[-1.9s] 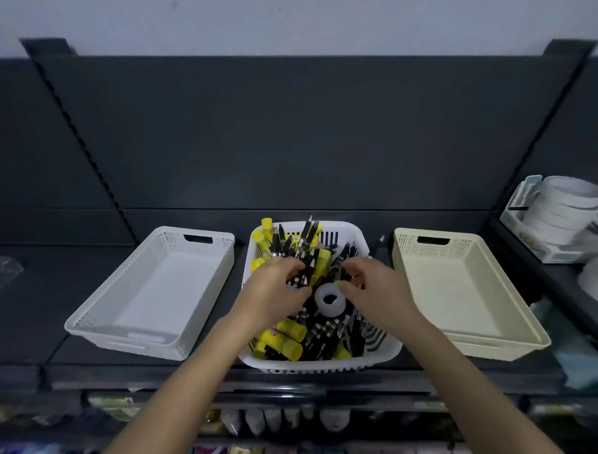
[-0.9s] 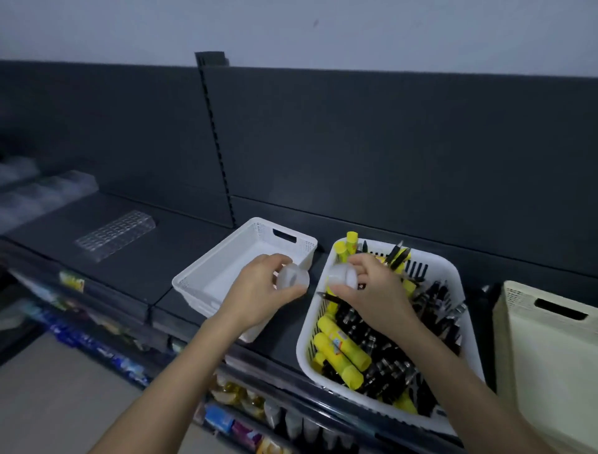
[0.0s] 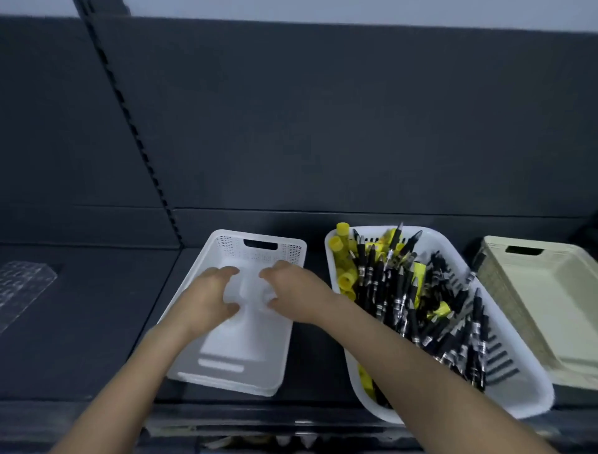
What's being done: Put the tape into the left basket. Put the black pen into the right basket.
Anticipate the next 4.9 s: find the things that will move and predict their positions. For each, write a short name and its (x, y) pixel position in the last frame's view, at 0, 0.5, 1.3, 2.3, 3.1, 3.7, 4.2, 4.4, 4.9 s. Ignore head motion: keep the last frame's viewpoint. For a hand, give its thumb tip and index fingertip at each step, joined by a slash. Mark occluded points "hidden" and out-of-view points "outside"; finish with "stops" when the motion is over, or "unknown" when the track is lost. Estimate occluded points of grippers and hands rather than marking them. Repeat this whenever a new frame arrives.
clear tape roll: (283, 288) (271, 295) stops
bunch of black pens: hidden hidden (386, 282) (387, 268) (412, 255) (505, 233) (540, 296) (537, 311) (537, 317)
bunch of black pens: hidden hidden (451, 297) (463, 321) (478, 309) (549, 289) (587, 312) (569, 322) (554, 323)
left hand: (239, 303)/(236, 265) (357, 292)/(358, 264) (407, 309)/(375, 264) (413, 279)/(403, 274) (439, 269)/(433, 272) (531, 222)/(517, 234) (574, 283)/(565, 280) (559, 305)/(565, 299) (548, 299)/(545, 287)
right hand: (273, 294)/(269, 277) (409, 275)/(409, 255) (454, 296)/(443, 281) (451, 326)/(484, 334) (482, 305)/(476, 303) (551, 246)/(557, 253) (580, 292)/(581, 292) (565, 308)/(563, 302) (560, 297)/(560, 297)

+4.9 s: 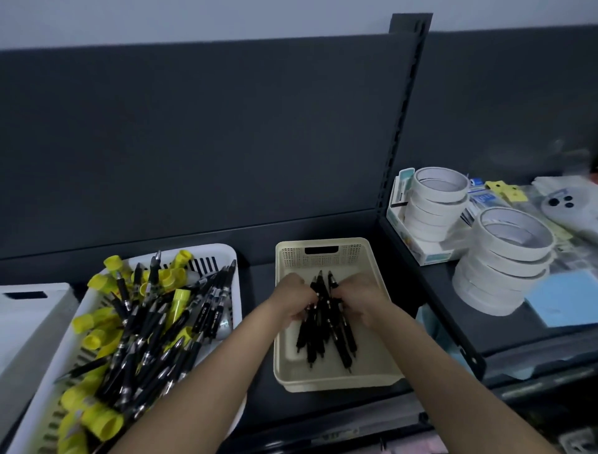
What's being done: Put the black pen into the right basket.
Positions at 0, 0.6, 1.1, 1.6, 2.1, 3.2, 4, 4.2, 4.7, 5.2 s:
bunch of black pens: hidden hidden (131, 331) (117, 333) (105, 332) (192, 291) (314, 319) (313, 323) (282, 319) (282, 319)
bunch of black pens: hidden hidden (150, 368) (130, 391) (120, 372) (258, 317) (348, 327) (350, 324) (307, 337) (307, 337)
left hand: (314, 301)/(316, 288) (172, 312)/(156, 279) (139, 362)/(123, 352) (136, 343)/(120, 346) (127, 330)/(124, 324) (212, 254)/(210, 258) (321, 287)/(312, 280) (319, 280)/(310, 273) (223, 283)/(223, 269) (144, 315)/(114, 308)
right hand: (332, 296)/(329, 296) (211, 299)/(214, 288) (171, 352)/(180, 373) (133, 376)/(149, 379) (130, 360)/(126, 362) (263, 252)/(263, 264) (337, 289)/(336, 289) (338, 281)/(338, 285) (257, 279)/(262, 273) (194, 309)/(202, 315)

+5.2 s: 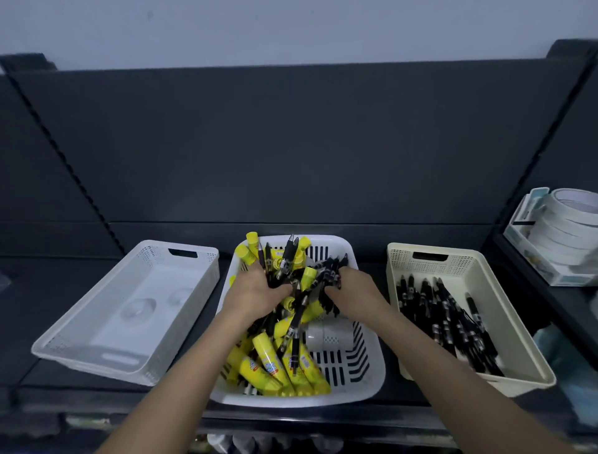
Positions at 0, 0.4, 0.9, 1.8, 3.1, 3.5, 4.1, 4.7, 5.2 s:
bunch of black pens: (279, 271) (276, 273) (278, 269) (270, 222) (429, 308) (423, 322) (423, 322) (423, 322) hidden
bunch of black pens: (331, 279) (321, 275) (325, 267) (347, 256) (457, 319) (455, 322) (455, 322) (455, 322) hidden
bunch of black pens: hidden hidden hidden hidden hidden hidden (275, 311) (273, 310) (254, 331)
bunch of black pens: hidden hidden hidden hidden hidden hidden (301, 311) (321, 293) (333, 297)
left hand: (290, 282)/(261, 273) (286, 292)/(260, 274) (294, 286)/(270, 267) (284, 219)/(275, 216) (428, 277)/(422, 259) (334, 261)/(325, 245) (280, 321)/(262, 313) (275, 328)/(267, 317) (271, 318)/(260, 316)
right hand: (329, 285)/(340, 291) (310, 288)/(321, 292) (319, 279)/(319, 279) (342, 270)/(342, 267) (466, 294)/(466, 282) (383, 276)/(382, 259) (304, 303)/(306, 311) (333, 259)/(322, 270) (320, 276)/(321, 287)

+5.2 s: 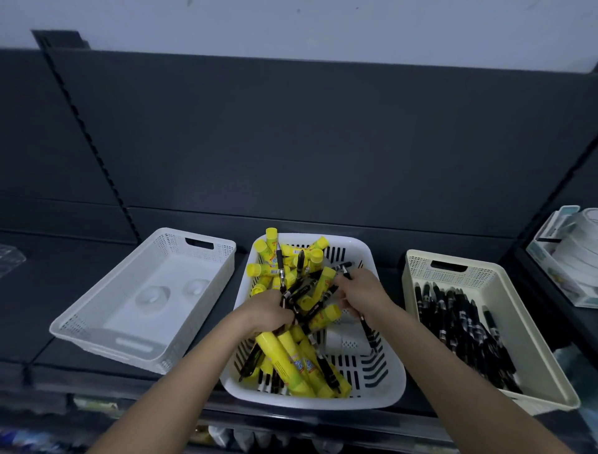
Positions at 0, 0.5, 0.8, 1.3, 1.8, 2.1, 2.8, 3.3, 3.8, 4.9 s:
bunch of black pens: (271, 328) (255, 288) (249, 283) (259, 270) (274, 258) (273, 254) (251, 275) (310, 276) (432, 288) (437, 330)
bunch of black pens: (353, 300) (340, 293) (345, 289) (340, 255) (328, 252) (335, 250) (308, 308) (386, 296) (485, 307) (471, 341)
left hand: (288, 316)/(279, 313) (266, 279)/(270, 276) (268, 270)/(261, 271) (275, 266)/(268, 269) (280, 267)/(274, 259) (281, 257)/(278, 250) (261, 259)/(257, 263) (323, 264)/(324, 262) (449, 282)/(441, 280) (296, 311)/(292, 292)
right hand: (340, 277)/(341, 289) (328, 283)/(335, 287) (338, 261)/(337, 269) (331, 255)/(339, 259) (331, 261)/(337, 262) (318, 248)/(331, 252) (302, 298)/(306, 295) (362, 279)/(367, 283) (460, 286)/(457, 291) (339, 319)/(346, 326)

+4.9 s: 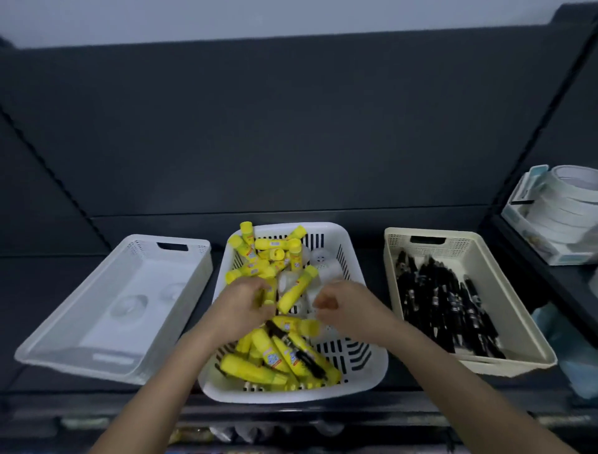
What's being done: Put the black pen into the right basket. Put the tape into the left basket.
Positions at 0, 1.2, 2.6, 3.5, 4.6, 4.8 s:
black pen: (296, 350) (390, 260) hidden hidden hidden hidden
yellow glue stick: (297, 289) (297, 289) (263, 274) (216, 288) hidden hidden
bunch of clear tape rolls: (326, 324) (326, 324) (326, 324) (326, 324) (317, 320) (332, 268)
bunch of clear tape rolls: hidden (318, 297) (318, 297) (318, 297) (298, 298) (314, 297)
left hand: (275, 304)/(270, 285) (293, 313)/(287, 277) (279, 280)/(271, 291) (239, 299)/(235, 300) (293, 295)/(304, 281) (297, 287)/(308, 271)
right hand: (318, 308)/(325, 313) (403, 263)/(392, 266) (322, 298)/(320, 300) (260, 358)/(275, 349) (322, 329)/(313, 309) (327, 281)/(328, 264)

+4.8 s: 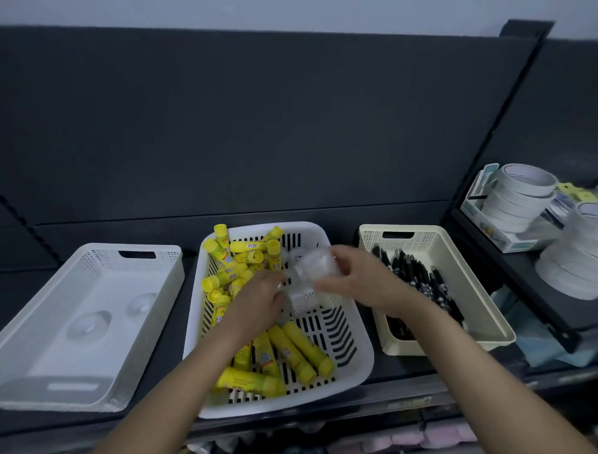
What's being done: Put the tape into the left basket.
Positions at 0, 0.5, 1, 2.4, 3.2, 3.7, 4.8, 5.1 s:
bunch of clear tape rolls: (317, 268) (357, 255) (353, 238) (121, 264) (134, 275) stops
bunch of clear tape rolls: (297, 298) (279, 285) (309, 265) (85, 286) (90, 302) stops
bunch of clear tape rolls: (306, 270) (306, 270) (306, 270) (306, 270) (292, 260) (290, 265) (321, 250) (311, 246)
clear tape roll: hidden hidden hidden hidden (277, 309) (277, 309) (286, 308) (280, 275)
left hand: (279, 289)/(288, 272) (321, 323)/(307, 288) (322, 267)/(301, 258) (80, 287)/(78, 272) (256, 271)/(264, 258) (270, 287)/(271, 277) (279, 321)/(295, 298) (279, 287)/(286, 261)
right hand: (312, 281)/(312, 264) (351, 238)/(331, 250) (349, 222)/(329, 236) (104, 278)/(117, 267) (299, 261)/(293, 267) (284, 293)/(283, 269) (309, 230)/(303, 238) (297, 227)/(295, 230)

